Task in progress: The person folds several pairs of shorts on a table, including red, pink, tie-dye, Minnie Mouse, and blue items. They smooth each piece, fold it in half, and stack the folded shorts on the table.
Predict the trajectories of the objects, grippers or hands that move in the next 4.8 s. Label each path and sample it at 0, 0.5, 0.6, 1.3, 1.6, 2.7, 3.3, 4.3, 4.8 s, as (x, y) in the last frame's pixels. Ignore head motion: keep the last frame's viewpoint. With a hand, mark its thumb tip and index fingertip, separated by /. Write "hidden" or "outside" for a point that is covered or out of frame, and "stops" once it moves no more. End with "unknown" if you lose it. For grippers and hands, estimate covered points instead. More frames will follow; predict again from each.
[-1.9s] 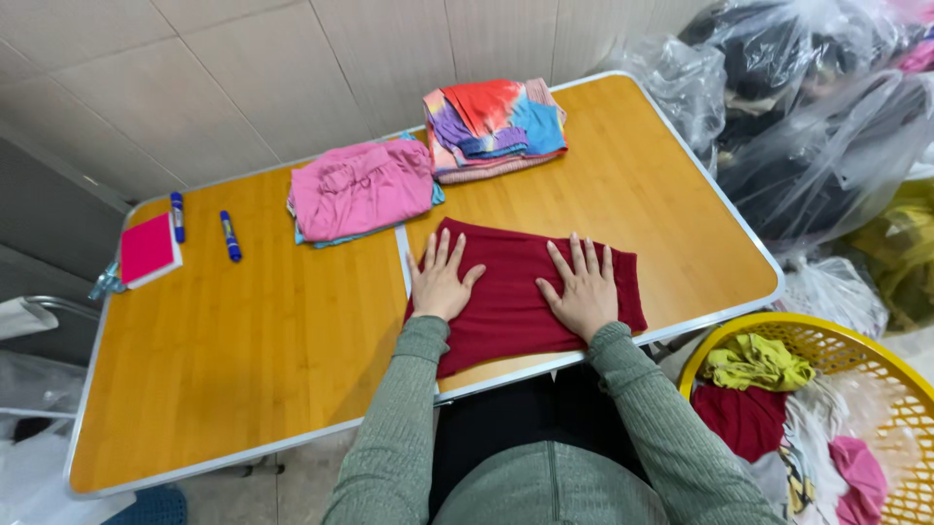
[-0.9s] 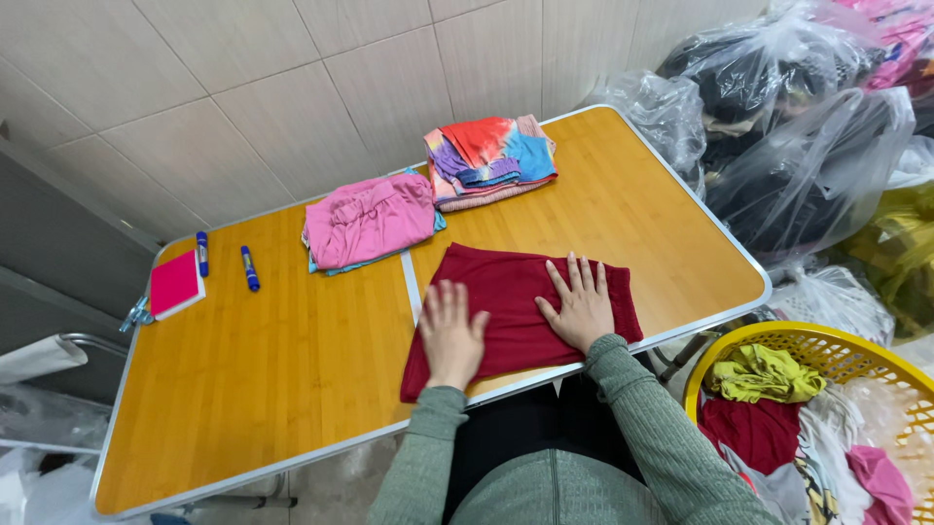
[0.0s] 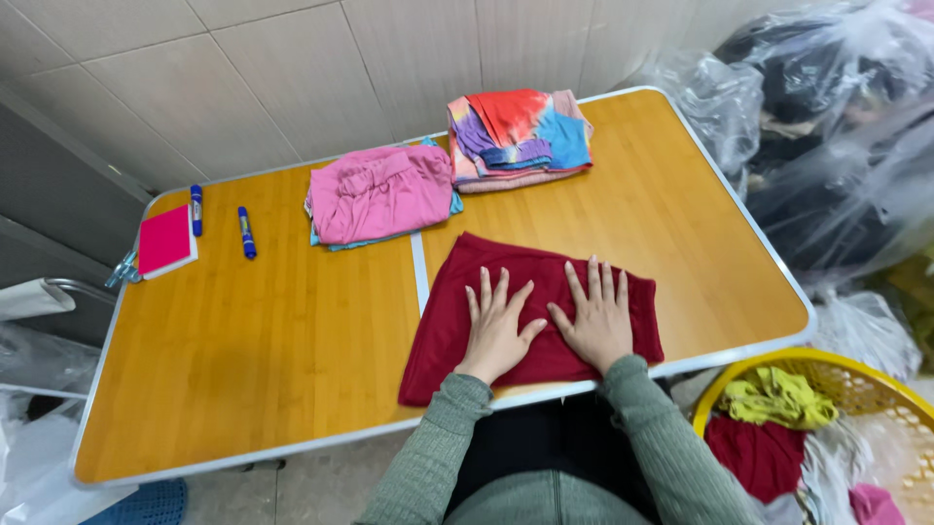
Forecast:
dark red shorts: (533, 309) (447, 221) (439, 207) (370, 327) stops
plain bright pink shorts: (381, 193) (381, 193) (381, 193) (382, 184) (430, 246) (440, 213) (474, 322) (462, 317) (452, 304)
left hand: (543, 322)/(529, 282) (434, 222)/(432, 203) (403, 200)/(402, 179) (363, 178)/(347, 161) (483, 304)/(494, 286) (337, 255)/(339, 227) (395, 372)/(406, 345) (377, 279)/(356, 285) (374, 316)/(362, 328)
right hand: (550, 307)/(570, 262) (479, 290)/(491, 245) (474, 287)/(485, 242) (474, 287)/(478, 248) (505, 269)/(492, 267) (515, 184)/(507, 172) (551, 278)/(569, 261) (528, 277)/(558, 256) (530, 279)/(533, 246)

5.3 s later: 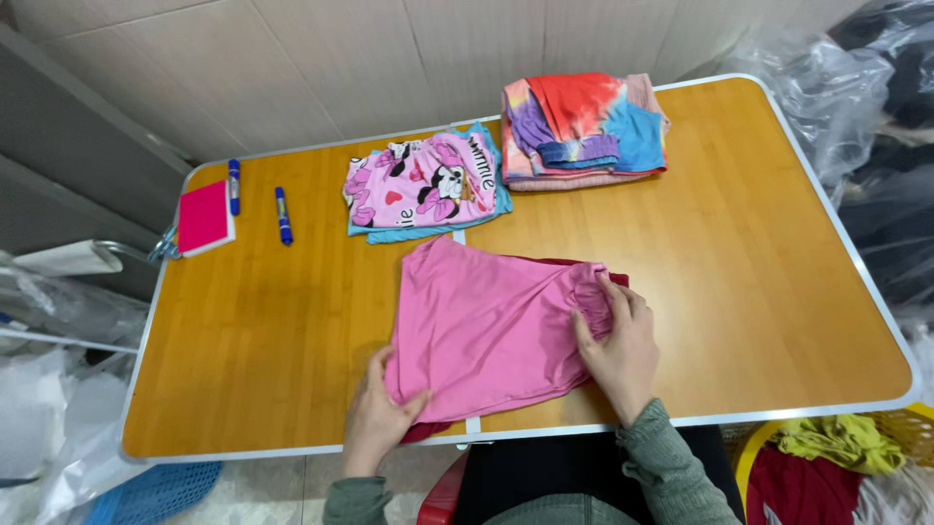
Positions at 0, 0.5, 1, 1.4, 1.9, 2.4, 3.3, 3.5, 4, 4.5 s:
dark red shorts: (426, 430) (426, 430) (426, 430) (426, 430) (426, 430) (426, 430) (486, 341) (478, 343) (473, 341) (453, 338)
plain bright pink shorts: (489, 331) (485, 326) (455, 339) (494, 301) (602, 342) (749, 303) (764, 300) stops
left hand: (429, 385)/(389, 348) (524, 380)/(513, 338) (548, 325)/(532, 300) (448, 297)/(469, 247) (507, 327)/(529, 300) (571, 274)/(567, 251) (408, 446)/(416, 426) (400, 410)/(401, 401) (419, 353)/(411, 340) (412, 330)/(396, 305)
right hand: (577, 315)/(604, 280) (580, 323)/(609, 281) (555, 311)/(563, 258) (563, 318)/(570, 217) (699, 350)/(693, 331) (729, 313)/(765, 284) (496, 422)/(496, 389) (495, 404)/(497, 386) (480, 384)/(484, 363) (478, 366)/(474, 338)

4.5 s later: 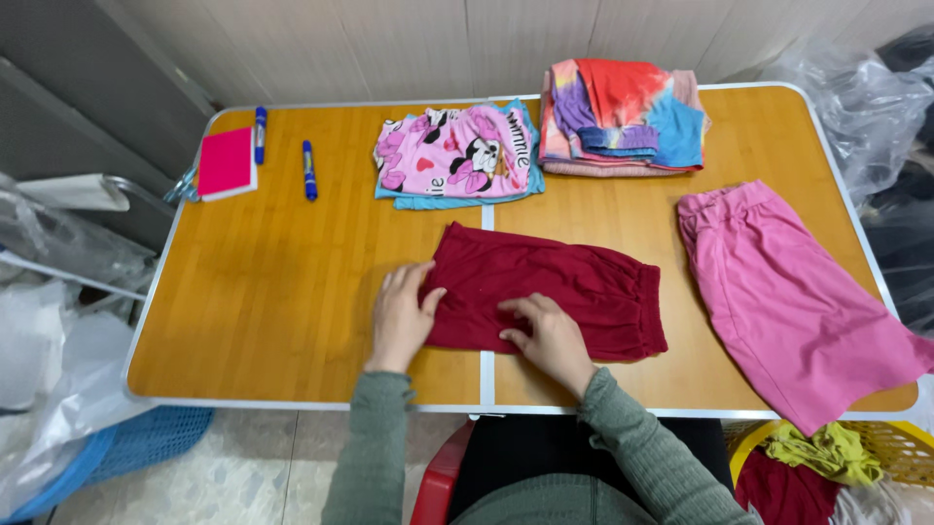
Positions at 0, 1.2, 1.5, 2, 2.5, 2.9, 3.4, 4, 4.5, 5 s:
dark red shorts: (537, 289) (682, 273) stops
plain bright pink shorts: (785, 299) (785, 299) (812, 316) (811, 321) outside (772, 303) (758, 303) (743, 310) (757, 301) (752, 314)
left hand: (442, 291)/(428, 264) (551, 325)/(543, 287) (638, 293)/(647, 282) (698, 259)/(714, 238) (833, 143)/(841, 130) (647, 251)/(667, 245) (649, 242)/(643, 214) (688, 228)/(671, 200) (677, 217)/(681, 166) (654, 222)/(678, 200)
right hand: (504, 334)/(503, 306) (683, 358)/(703, 333) (749, 386)/(787, 364) (806, 399)/(815, 385) outside (777, 413)/(779, 390) (825, 321)/(829, 313) (808, 303)/(837, 283) (852, 288)/(860, 287) (848, 336)/(850, 318)

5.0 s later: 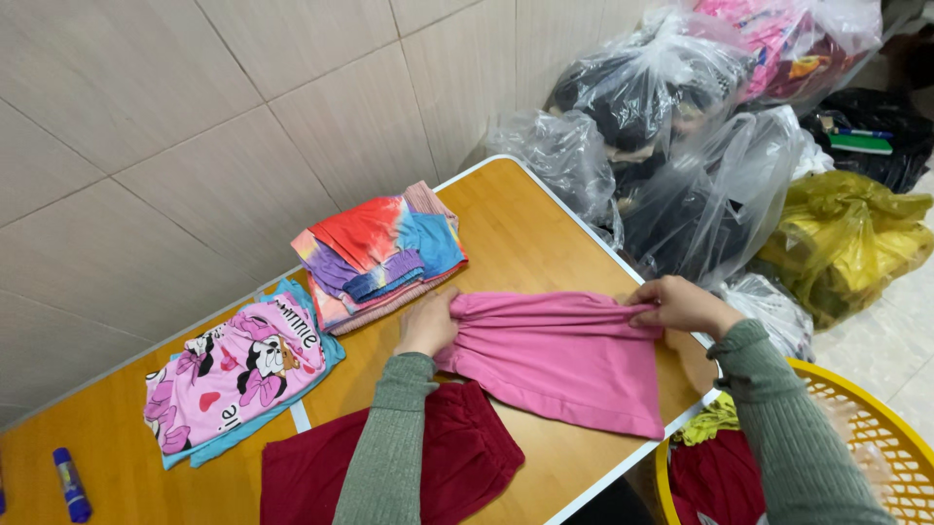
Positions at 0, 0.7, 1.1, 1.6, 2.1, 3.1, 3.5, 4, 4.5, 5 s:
plain bright pink shorts: (562, 354) (533, 319) (423, 473) (385, 477) (378, 484) (377, 494) stops
left hand: (450, 321)/(457, 293) (397, 339)/(368, 304) (263, 495)/(238, 469) (254, 523)/(233, 510) (270, 506)/(232, 498) (407, 478)/(354, 439) (401, 488)/(346, 453) (399, 497)/(345, 463) (372, 501)/(322, 472) (386, 331)/(371, 304)
right hand: (635, 324)/(629, 306) (689, 272)/(682, 269) (526, 352)/(515, 343) (452, 354)/(453, 339) (452, 378)/(460, 337) (430, 473)/(417, 427) (433, 485)/(415, 437) (428, 498)/(410, 447) (410, 522)/(398, 454) (401, 524)/(392, 458)

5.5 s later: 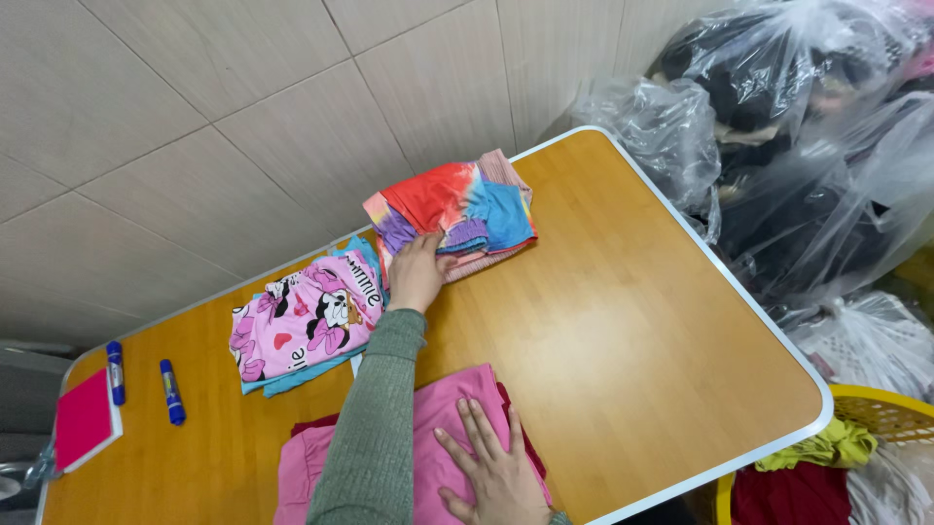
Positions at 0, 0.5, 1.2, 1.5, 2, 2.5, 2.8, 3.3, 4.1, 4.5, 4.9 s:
multicolor tie-dye shorts: (450, 216) (465, 207) (718, 302) (646, 380) (618, 401) (622, 392) (624, 396) (621, 388) (614, 396) (619, 392) (625, 376)
left hand: (452, 260)/(438, 235) (440, 204)/(427, 203) (639, 284)/(665, 259) (515, 332)/(508, 317) (490, 369)/(486, 342) (512, 396)/(528, 359) (508, 353)/(517, 322) (526, 361)/(524, 326) (524, 351)/(521, 335) (515, 326)/(496, 300) (523, 346)/(474, 334)
right hand: (441, 493)/(438, 427) (435, 491)/(437, 427) (841, 406)/(780, 324) (848, 416)/(792, 382) (737, 396)/(791, 360) (740, 297)/(767, 296) (707, 345)/(758, 348) (732, 347)/(753, 321) (732, 360)/(720, 339) (727, 328)/(740, 333) (740, 348)/(769, 341)

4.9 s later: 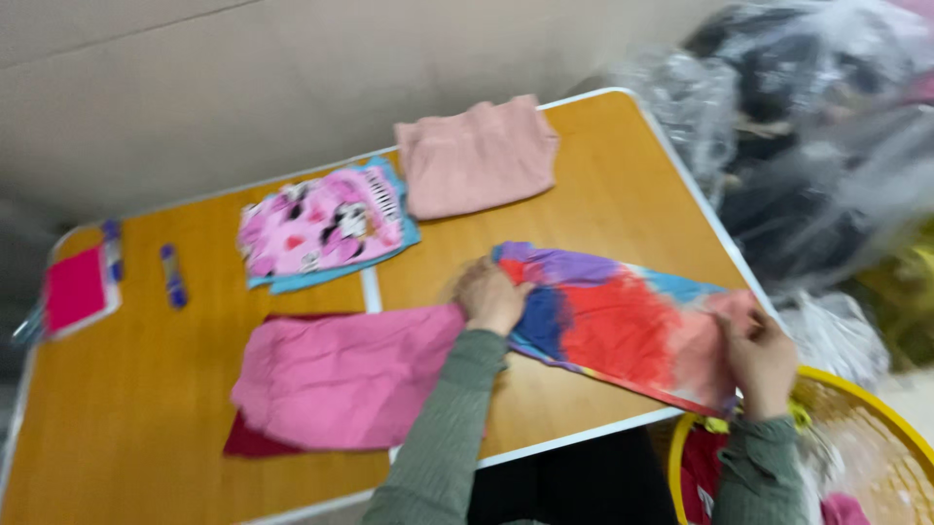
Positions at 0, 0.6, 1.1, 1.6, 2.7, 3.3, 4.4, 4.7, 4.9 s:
multicolor tie-dye shorts: (620, 324) (541, 336) (244, 436) (246, 406) (292, 405) (335, 394) stops
pink Minnie Mouse shorts: (321, 222) (321, 222) (321, 222) (321, 222) (321, 222) (327, 221) (570, 333) (555, 332) (564, 346)
left hand: (533, 283)/(488, 267) (438, 278)/(422, 249) (221, 359)/(211, 338) (249, 344)/(227, 320) (319, 337)/(287, 312) (397, 247)/(378, 220) (594, 421)/(587, 403) (585, 414)/(583, 384) (554, 401)/(536, 360)
right hand: (725, 315)/(750, 314) (705, 299)/(707, 282) (478, 317)/(470, 300) (472, 329)/(473, 306) (388, 417)/(398, 318) (380, 423)/(403, 333) (641, 350)/(658, 331) (594, 326)/(614, 313) (601, 353)/(613, 334)

